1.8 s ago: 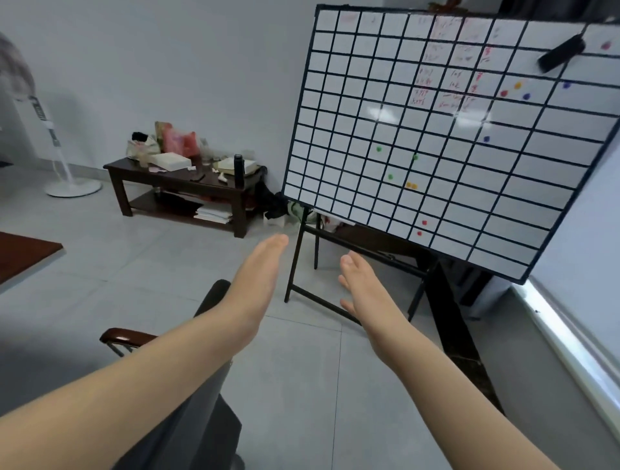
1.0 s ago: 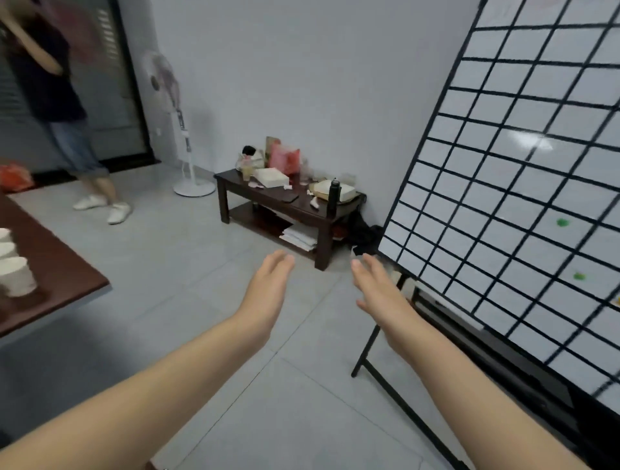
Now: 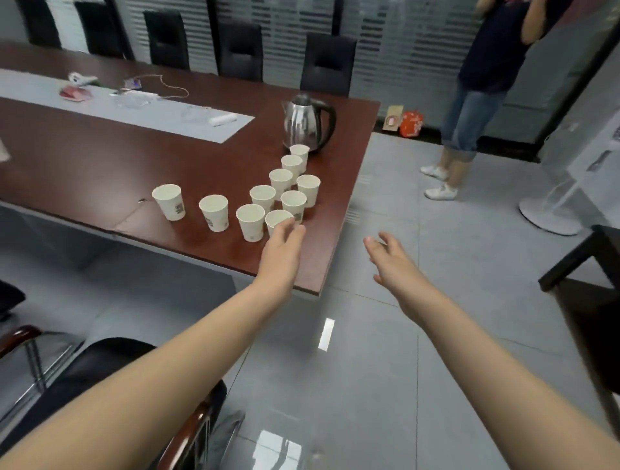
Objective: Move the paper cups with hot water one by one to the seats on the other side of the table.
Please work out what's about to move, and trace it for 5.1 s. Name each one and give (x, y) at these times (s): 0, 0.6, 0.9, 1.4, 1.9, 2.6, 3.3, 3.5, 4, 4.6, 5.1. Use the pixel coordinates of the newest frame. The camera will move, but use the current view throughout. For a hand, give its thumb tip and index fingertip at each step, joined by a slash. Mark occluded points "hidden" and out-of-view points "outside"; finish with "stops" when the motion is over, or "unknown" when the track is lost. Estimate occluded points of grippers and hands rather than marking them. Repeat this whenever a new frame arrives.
white paper cup with green logo: (278, 223) (278, 223) (278, 223) (279, 225) (276, 229) (281, 226) (263, 234) (239, 257) outside hidden hidden
white paper cup with green logo: (294, 205) (294, 205) (294, 205) (294, 202) (294, 201) (299, 203) (293, 201) (269, 219) outside hidden hidden
left hand: (301, 223)/(297, 214) (268, 198)/(249, 202) (283, 208)/(271, 209) (297, 209)/(268, 223) (295, 220)/(267, 225) (299, 216)/(272, 220) (286, 215)/(249, 230) (268, 232)/(220, 253) outside unknown
right hand: (368, 233)/(381, 227) (305, 182)/(309, 177) (294, 192)/(295, 186) (293, 214)/(283, 193) (295, 213)/(281, 205) (298, 215)/(287, 200) (297, 214)/(273, 202) (277, 241)/(248, 220) outside unknown

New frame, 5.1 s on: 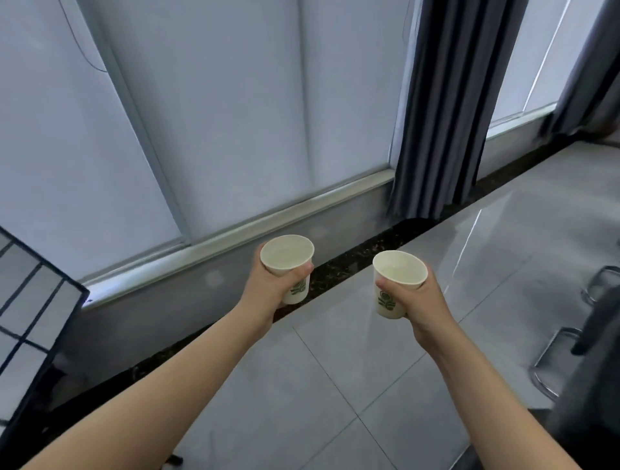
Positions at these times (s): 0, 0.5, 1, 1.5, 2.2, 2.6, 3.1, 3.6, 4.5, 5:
white paper cup with green logo: (290, 266) (350, 194) (433, 150) (516, 131) (571, 105) (591, 103) outside outside outside outside
white paper cup with green logo: (397, 282) (435, 214) (496, 185) (569, 163) (609, 125) outside outside outside outside outside
left hand: (313, 266)/(287, 243) (363, 192)/(351, 183) (443, 150)/(439, 143) (527, 133)/(521, 124) (578, 104)/(576, 102) (598, 103)/(596, 100) outside outside outside outside
right hand: (373, 282)/(396, 256) (419, 211)/(438, 204) (479, 182)/(505, 179) (554, 164)/(576, 154) (595, 124)/(616, 121) (611, 117)/outside outside outside outside outside

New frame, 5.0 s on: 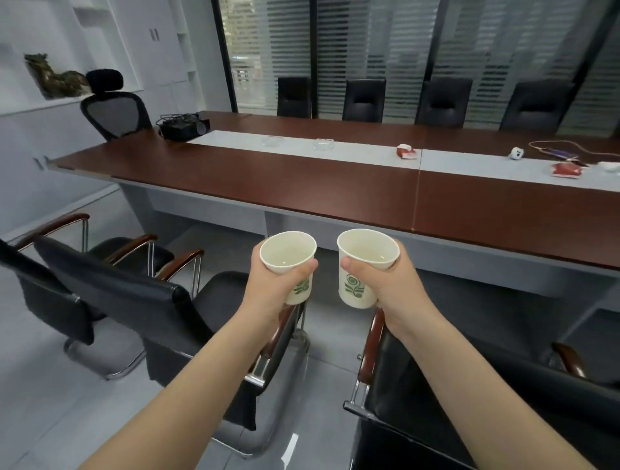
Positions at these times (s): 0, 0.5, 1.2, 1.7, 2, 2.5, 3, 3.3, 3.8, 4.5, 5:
white paper cup with green logo: (290, 265) (311, 217) (355, 181) (401, 161) (427, 161) (431, 173) (430, 183) (428, 186) (423, 188) (398, 172) (351, 160)
white paper cup with green logo: (365, 266) (363, 220) (392, 175) (443, 172) (466, 172) (477, 190) (480, 203) stops
left hand: (319, 261)/(283, 236) (331, 216)/(310, 198) (371, 179)/(356, 170) (415, 160)/(401, 151) (439, 163)/(429, 152) (443, 175)/(433, 167) (440, 182)/(431, 180) (438, 185)/(429, 184) (432, 187)/(424, 185) (406, 176)/(399, 166) (360, 157)/(353, 157)
right hand: (338, 261)/(355, 236) (347, 213)/(368, 201) (376, 171)/(402, 163) (428, 169)/(453, 164) (454, 168)/(475, 168) (466, 191)/(485, 186) (466, 201)/(484, 206) (466, 205)/(483, 209) (467, 206)/(480, 203) (466, 215)/(479, 229) (363, 156)/(367, 151)

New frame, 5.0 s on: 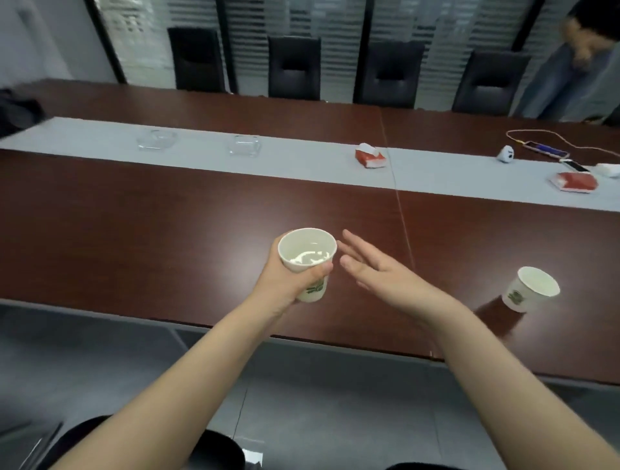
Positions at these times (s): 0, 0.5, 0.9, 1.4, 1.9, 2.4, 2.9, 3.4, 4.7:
white paper cup with green logo: (308, 261) (194, 222) (186, 230) (202, 243) (199, 242) (199, 242) hidden hidden hidden
left hand: (335, 267)/(310, 238) (216, 229)/(194, 207) (196, 226)/(184, 221) (208, 248)/(195, 234) (194, 242)/(174, 240) (234, 233)/(219, 240) (484, 259)/(469, 253) unknown
right hand: (340, 257)/(342, 227) (207, 204)/(206, 192) (199, 218)/(196, 209) (211, 232)/(206, 225) (210, 226)/(220, 231) (258, 246)/(264, 250) (513, 279)/(491, 269) unknown

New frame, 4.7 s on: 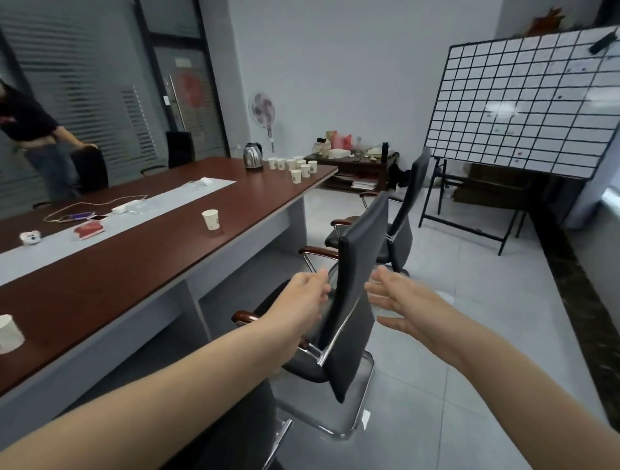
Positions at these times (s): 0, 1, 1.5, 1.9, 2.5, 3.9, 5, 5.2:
left hand: (323, 268)/(330, 279) (473, 182)/(480, 178) (467, 154)/(467, 154) (462, 146)/(465, 145) (446, 129)/(446, 132) (358, 131)/(353, 134) (316, 156)/(316, 162) (313, 161)/(314, 167)
right hand: (375, 264)/(365, 271) (505, 168)/(496, 174) (486, 148)/(484, 153) (477, 141)/(476, 145) (459, 130)/(456, 133) (360, 128)/(355, 130) (319, 156)/(307, 160) (319, 160)/(307, 163)

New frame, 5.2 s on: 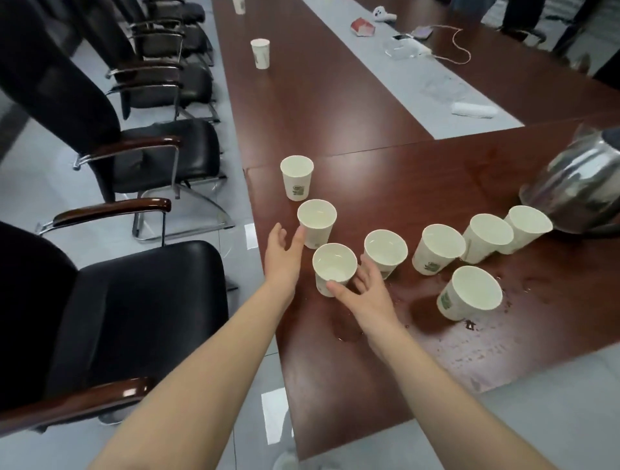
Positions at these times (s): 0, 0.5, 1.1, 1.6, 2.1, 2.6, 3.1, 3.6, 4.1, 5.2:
white paper cup with green logo: (317, 222) (317, 219) (319, 218) (307, 225) (256, 243) outside hidden hidden hidden outside
white paper cup with green logo: (334, 268) (334, 265) (335, 266) (338, 267) (307, 275) (52, 377) outside hidden outside outside
left hand: (304, 226)/(279, 221) (332, 228)/(298, 208) (336, 230)/(312, 206) (325, 233)/(300, 209) (282, 248)/(249, 225) outside unknown
right hand: (324, 287)/(358, 253) (312, 279)/(341, 242) (312, 279)/(331, 248) (317, 276)/(336, 248) (285, 298)/(302, 255) outside/(33, 337) unknown

